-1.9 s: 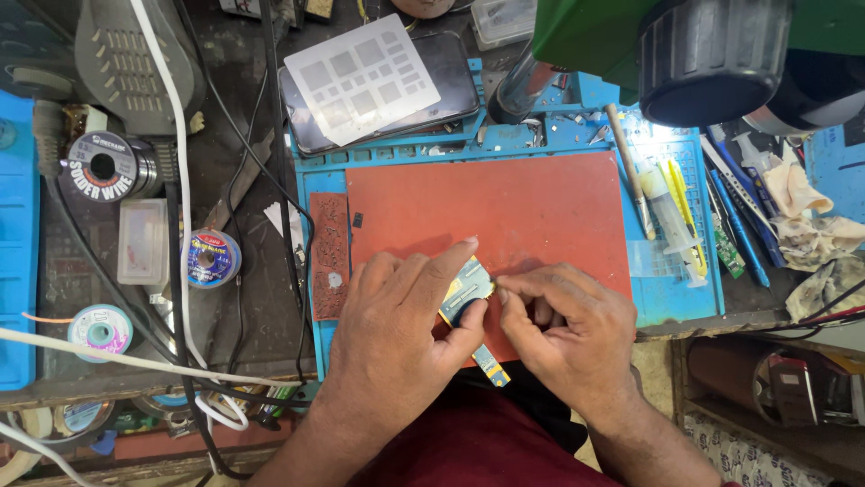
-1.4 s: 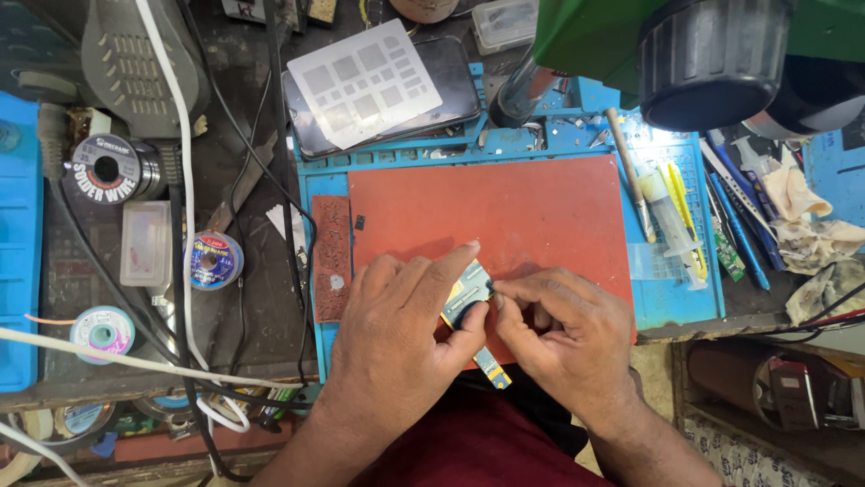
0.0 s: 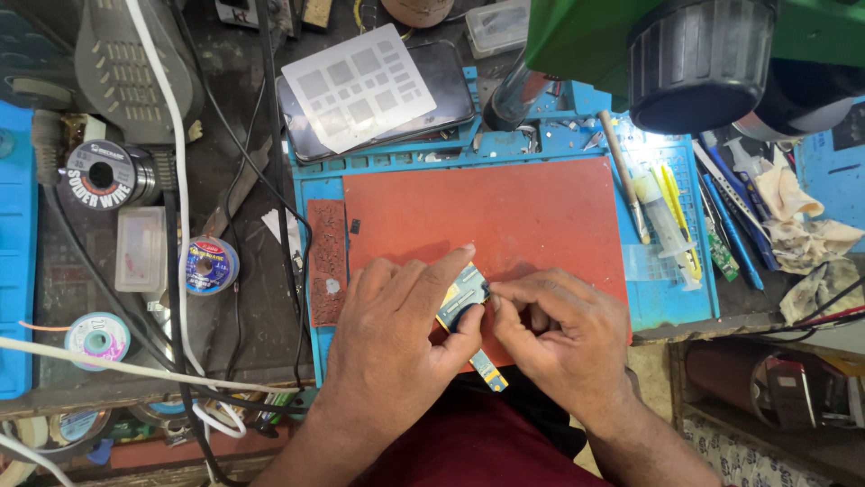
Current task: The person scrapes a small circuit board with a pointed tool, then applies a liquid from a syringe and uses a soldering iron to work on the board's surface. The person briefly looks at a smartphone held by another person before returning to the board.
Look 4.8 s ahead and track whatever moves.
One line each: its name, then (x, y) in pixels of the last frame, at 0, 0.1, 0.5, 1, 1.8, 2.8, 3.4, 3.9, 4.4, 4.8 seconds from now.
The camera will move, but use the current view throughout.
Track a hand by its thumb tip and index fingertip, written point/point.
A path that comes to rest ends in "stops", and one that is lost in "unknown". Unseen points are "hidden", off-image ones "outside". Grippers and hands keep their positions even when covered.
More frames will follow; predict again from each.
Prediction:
small blue circuit board: (464, 296) (462, 297) (464, 299) (465, 299) (466, 301) (473, 312) (481, 327) (465, 337) (475, 365) (481, 366)
left hand: (477, 315)/(468, 248) (476, 316)/(467, 251) (476, 317)/(467, 249) (477, 318)/(469, 250) (480, 320)/(471, 253) (486, 328)/(472, 259) (481, 343)/(476, 278) (468, 357)/(459, 290) (478, 382)/(472, 317) (478, 379)/(479, 317)
right hand: (499, 300)/(497, 286) (498, 301)/(496, 284) (496, 301)/(496, 284) (500, 300)/(500, 285) (500, 301)/(498, 287) (511, 311)/(511, 293) (585, 334)/(605, 332) outside outside outside

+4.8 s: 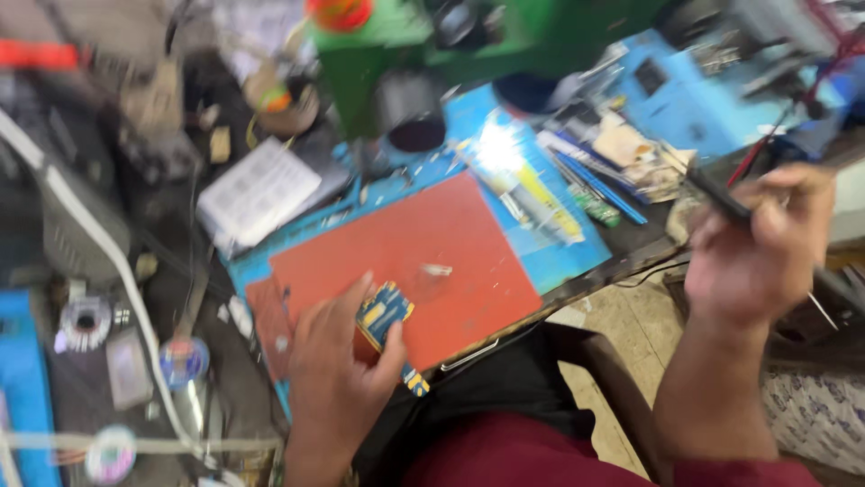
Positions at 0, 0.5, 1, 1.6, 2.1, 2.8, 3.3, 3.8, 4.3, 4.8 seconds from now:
small blue circuit board: (385, 315) (369, 297) (366, 281) (366, 277) (368, 276) (375, 285) (367, 286) stops
black soldering iron: (741, 216) (518, 333) (488, 315) (484, 311) (484, 307) (507, 291) (487, 289) stops
left hand: (392, 329)/(365, 279) (375, 317)/(355, 261) (373, 303)/(354, 250) (374, 299)/(354, 247) (375, 298)/(355, 247) (391, 296)/(357, 247) stops
right hand: (762, 213)/(762, 193) (470, 331)/(458, 307) (443, 309)/(432, 288) (440, 307)/(429, 286) (439, 302)/(428, 281) (456, 295)/(459, 268) (433, 280)/(437, 270) stops

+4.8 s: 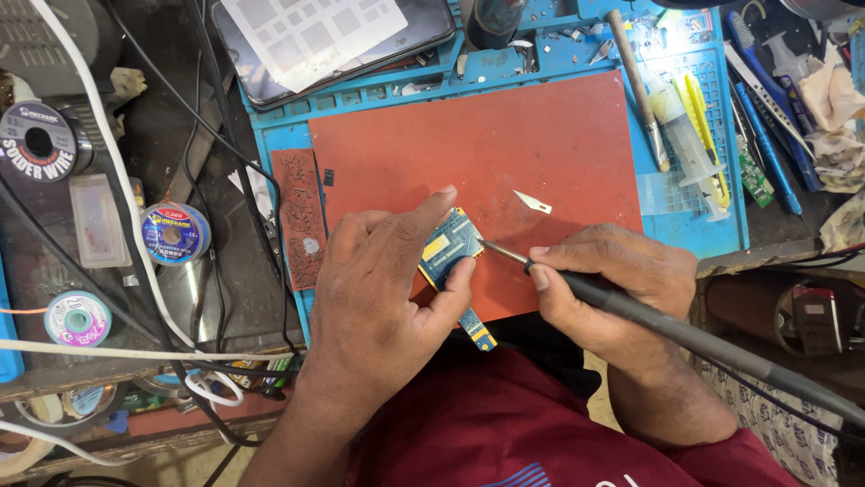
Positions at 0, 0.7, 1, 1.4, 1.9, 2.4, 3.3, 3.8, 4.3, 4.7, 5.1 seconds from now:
small blue circuit board: (450, 252) (452, 252) (453, 251) (453, 251) (453, 253) (453, 253) (453, 253) (451, 254) (453, 253) (458, 269) (471, 270)
black soldering iron: (622, 306) (623, 303) (623, 301) (623, 302) (623, 303) (625, 301) (632, 304) (627, 306) (661, 297) (633, 323) (695, 344)
left hand: (469, 267)/(447, 192) (470, 266)/(448, 191) (470, 265)/(449, 193) (470, 267)/(449, 195) (471, 269)/(449, 196) (470, 268)/(449, 197) (471, 269)/(449, 196) (471, 269)/(449, 196) (472, 269)/(440, 189) (434, 317)/(450, 193) (444, 334)/(470, 201)
right hand: (536, 262)/(544, 250) (536, 259)/(544, 247) (534, 258)/(545, 245) (533, 258)/(544, 246) (535, 260)/(544, 246) (537, 259)/(545, 244) (540, 260)/(549, 248) (541, 263)/(547, 251) (586, 246)/(590, 236) (548, 279)/(556, 258) (638, 294)/(633, 263)

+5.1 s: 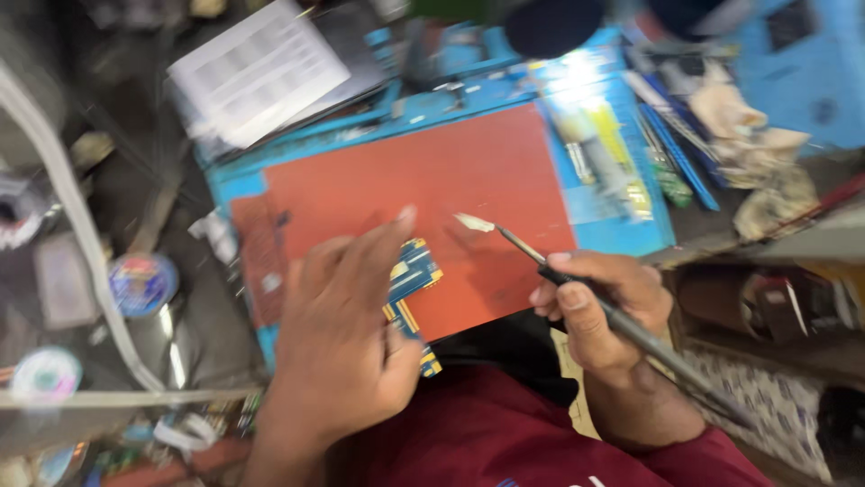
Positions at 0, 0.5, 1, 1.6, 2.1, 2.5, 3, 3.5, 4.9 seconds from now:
small blue circuit board: (412, 275) (428, 299) (407, 284) (385, 282) (381, 276) (380, 275) (382, 273) (383, 275) (384, 284)
black soldering iron: (615, 321) (658, 244) (700, 309) (586, 296) (569, 293) (569, 296) (570, 296) (564, 291) (529, 319)
flux syringe: (597, 162) (614, 174) (606, 245) (499, 262) (492, 264) (494, 264) (495, 263) (490, 257) (545, 175)
left hand: (398, 337)/(401, 214) (416, 331)/(440, 242) (419, 318)/(372, 217) (401, 312)/(333, 213) (398, 309)/(325, 206) (397, 308)/(326, 205) (399, 308)/(328, 206) (399, 310)/(328, 208) (391, 315)/(322, 216)
right hand: (564, 283)/(557, 257) (608, 197)/(640, 159) (653, 279)/(710, 261) (536, 257)/(564, 240) (524, 249)/(550, 244) (528, 252)/(544, 252) (528, 251)/(545, 251) (522, 247)/(542, 249) (468, 307)/(456, 280)

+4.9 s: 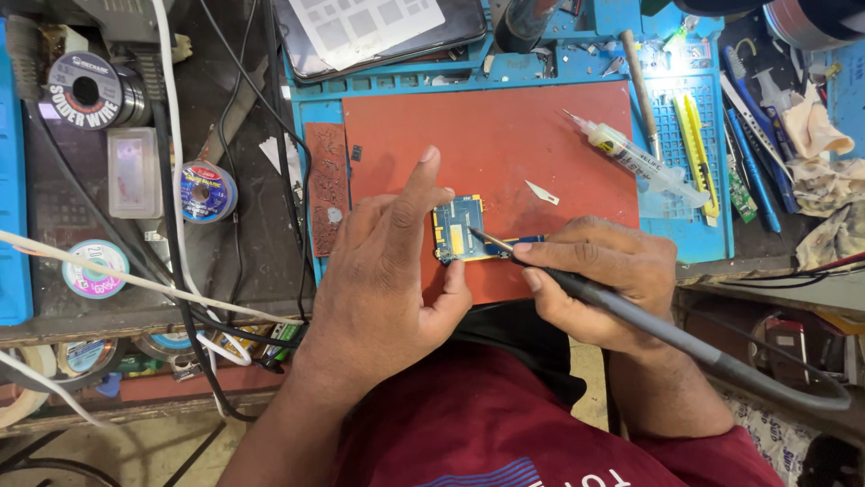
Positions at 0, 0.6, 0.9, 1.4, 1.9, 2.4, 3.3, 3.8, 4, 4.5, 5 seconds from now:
black soldering iron: (595, 294) (592, 284) (590, 282) (590, 280) (591, 278) (592, 277) (601, 294) (640, 266) (622, 269) (613, 249) (610, 252)
left hand: (455, 267)/(424, 150) (455, 265)/(425, 147) (456, 266)/(427, 145) (457, 264)/(430, 146) (457, 261)/(430, 147) (457, 261)/(430, 147) (458, 261)/(431, 148) (446, 262)/(436, 147) (440, 259)/(443, 147) stops
right hand: (531, 273)/(526, 244) (531, 260)/(529, 233) (532, 257)/(529, 231) (528, 257)/(525, 231) (528, 254)/(528, 228) (528, 253)/(529, 226) (535, 274)/(529, 251) (572, 249)/(564, 225) (552, 256)/(557, 232) (545, 233)/(549, 209) (539, 243)/(540, 223)

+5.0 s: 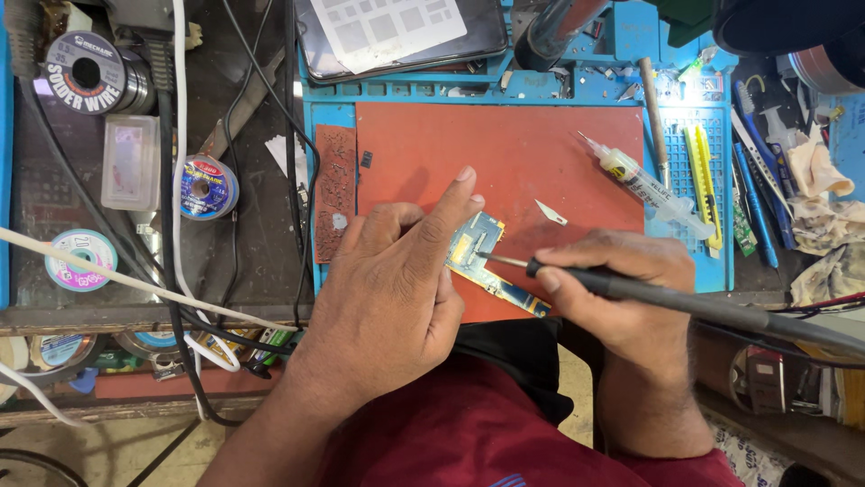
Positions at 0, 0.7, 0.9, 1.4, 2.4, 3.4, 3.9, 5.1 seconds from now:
right hand: (545, 272)/(547, 252) (556, 257)/(557, 236) (552, 262)/(554, 244) (536, 280)/(540, 259) (536, 285)/(542, 262) (537, 284)/(540, 260) (539, 283)/(544, 259) (544, 281)/(549, 258)

